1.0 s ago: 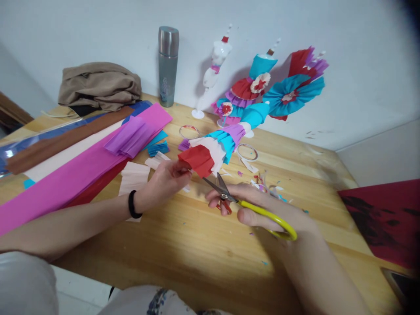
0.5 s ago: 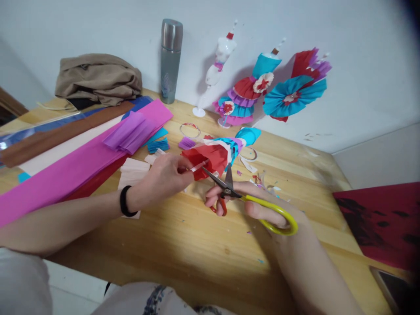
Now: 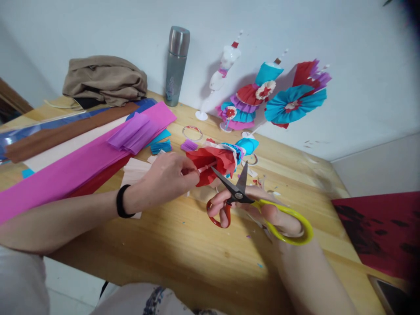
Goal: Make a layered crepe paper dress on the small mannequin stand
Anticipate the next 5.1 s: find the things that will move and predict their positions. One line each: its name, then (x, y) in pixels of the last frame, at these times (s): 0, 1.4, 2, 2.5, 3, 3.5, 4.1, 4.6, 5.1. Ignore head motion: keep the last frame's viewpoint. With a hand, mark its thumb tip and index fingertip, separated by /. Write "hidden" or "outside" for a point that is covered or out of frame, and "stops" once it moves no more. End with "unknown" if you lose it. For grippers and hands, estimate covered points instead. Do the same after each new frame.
scissors with yellow and red handles: (248, 201) (246, 202) (241, 201) (235, 208) (233, 213) (258, 210) (250, 203) (247, 200) (247, 200)
small mannequin in a blue, purple, pale pink and red tiered paper dress: (223, 158) (230, 141) (231, 142) (236, 147) (230, 144) stops
left hand: (192, 174)/(180, 181) (189, 164)/(183, 170) (188, 164)/(184, 171) (195, 169)/(196, 175) (197, 170)/(193, 173) (193, 164)/(196, 167) (191, 164)/(196, 167) stops
right hand: (272, 213)/(216, 201) (244, 205)/(215, 203) (232, 208)/(220, 210) (218, 213)/(209, 204) (229, 245)/(215, 208) (255, 212)/(231, 209) (243, 217)/(234, 207) (238, 213)/(234, 205) (243, 210)/(230, 201)

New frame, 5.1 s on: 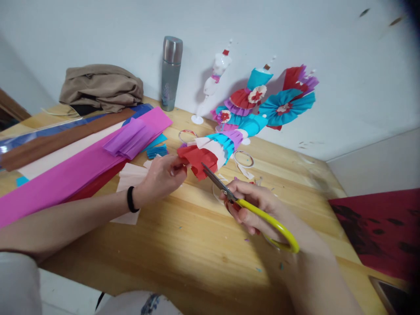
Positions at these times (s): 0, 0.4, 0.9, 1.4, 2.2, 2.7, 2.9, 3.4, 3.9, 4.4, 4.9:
scissors with yellow and red handles: (240, 203) (239, 207) (235, 207) (233, 208) (230, 204) (231, 206) (231, 211) (228, 237) (233, 252) (242, 245) (257, 211)
small mannequin in a blue, purple, pale pink and red tiered paper dress: (221, 145) (221, 145) (224, 148) (224, 149) (221, 150) (220, 152) (218, 151) (208, 153) (203, 164) (205, 165) (212, 157)
left hand: (183, 169)/(189, 173) (182, 169)/(186, 174) (183, 168)/(182, 177) (183, 168)/(181, 178) (183, 168)/(180, 179) (181, 169)/(180, 179) (180, 170)/(180, 178) (179, 169)/(178, 175) (188, 176)/(177, 184) (179, 178)/(169, 183) (182, 179)/(177, 187)
right hand: (236, 213)/(225, 204) (244, 232)/(226, 210) (235, 222)/(217, 211) (235, 221)/(216, 213) (218, 210)/(215, 209) (224, 216)/(218, 211) (226, 223)/(212, 215) (213, 261)/(219, 244) (219, 284)/(228, 258) (229, 269)/(236, 252) (247, 219)/(250, 226)

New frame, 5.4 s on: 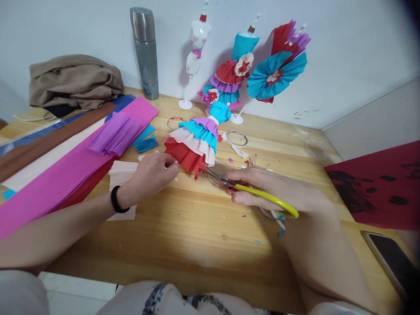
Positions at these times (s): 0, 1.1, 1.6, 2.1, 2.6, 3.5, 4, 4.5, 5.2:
scissors with yellow and red handles: (240, 187) (230, 187) (229, 186) (230, 188) (230, 192) (229, 193) (225, 186) (223, 182) (220, 179)
right hand: (226, 197)/(236, 198) (213, 196)/(227, 196) (215, 196)/(226, 198) (214, 197)/(233, 198) (215, 209)/(233, 201) (218, 218)/(227, 203) (213, 199)/(220, 196) (209, 192)/(223, 194) (205, 193)/(216, 192)

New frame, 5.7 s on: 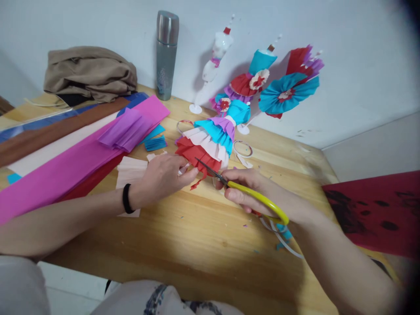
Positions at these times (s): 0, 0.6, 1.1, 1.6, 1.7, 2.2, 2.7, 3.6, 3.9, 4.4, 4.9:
scissors with yellow and red handles: (234, 186) (234, 185) (232, 190) (243, 192) (246, 193) (237, 193) (234, 192) (230, 188) (227, 188) (228, 189) (230, 191)
small mannequin in a blue, purple, pale pink and red tiered paper dress: (213, 135) (213, 135) (213, 134) (215, 127) (215, 127) (216, 128) (219, 123) (223, 133) (225, 136) stops
left hand: (193, 168)/(177, 177) (192, 169)/(181, 178) (192, 175)/(183, 177) (199, 176)/(185, 177) (201, 178)/(185, 177) (203, 181)/(183, 177) (203, 182)/(188, 172) (204, 187)/(190, 175) (206, 191)/(194, 175) stops

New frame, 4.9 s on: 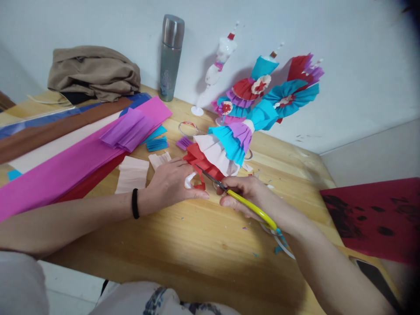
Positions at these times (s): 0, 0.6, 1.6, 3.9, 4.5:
scissors with yellow and red handles: (232, 193) (231, 195) (237, 202) (232, 204) (278, 138)
small mannequin in a blue, purple, pale pink and red tiered paper dress: (228, 141) (227, 144) (225, 145) (213, 125) (211, 122)
left hand: (207, 195)/(196, 178) (207, 196)/(193, 179) (203, 194)/(192, 179) (197, 174)/(190, 173) (193, 172)/(189, 170)
right hand: (213, 202)/(223, 203) (218, 205)/(219, 203) (221, 211)/(228, 212) (214, 211)/(228, 211) (258, 134)/(265, 131)

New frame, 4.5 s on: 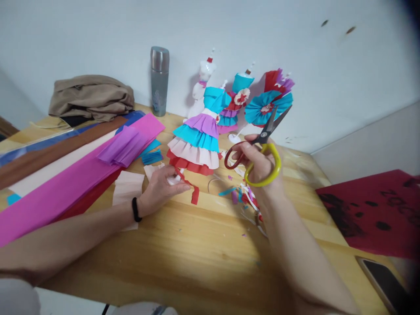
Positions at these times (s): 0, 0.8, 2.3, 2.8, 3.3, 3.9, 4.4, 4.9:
scissors with yellow and red handles: (259, 146) (288, 120) (275, 127) (292, 119) (224, 183) (211, 180) (221, 185) (222, 184)
small mannequin in a blue, purple, pale pink and red tiered paper dress: (199, 135) (218, 159) (225, 164) (200, 141) (185, 131) (190, 137) (191, 133) (199, 135)
left hand: (187, 182)/(183, 180) (196, 204)/(188, 194) (195, 200)/(200, 212) (190, 184)/(191, 188) (184, 173)/(182, 178) (186, 177)/(185, 181) (186, 175)/(183, 182) (186, 177)/(183, 184)
right hand: (241, 144)/(247, 140) (276, 109)/(270, 114) (254, 122)/(266, 122) (278, 112)/(270, 120) (212, 194)/(217, 193) (197, 191)/(204, 188) (207, 196)/(218, 194) (206, 194)/(215, 193)

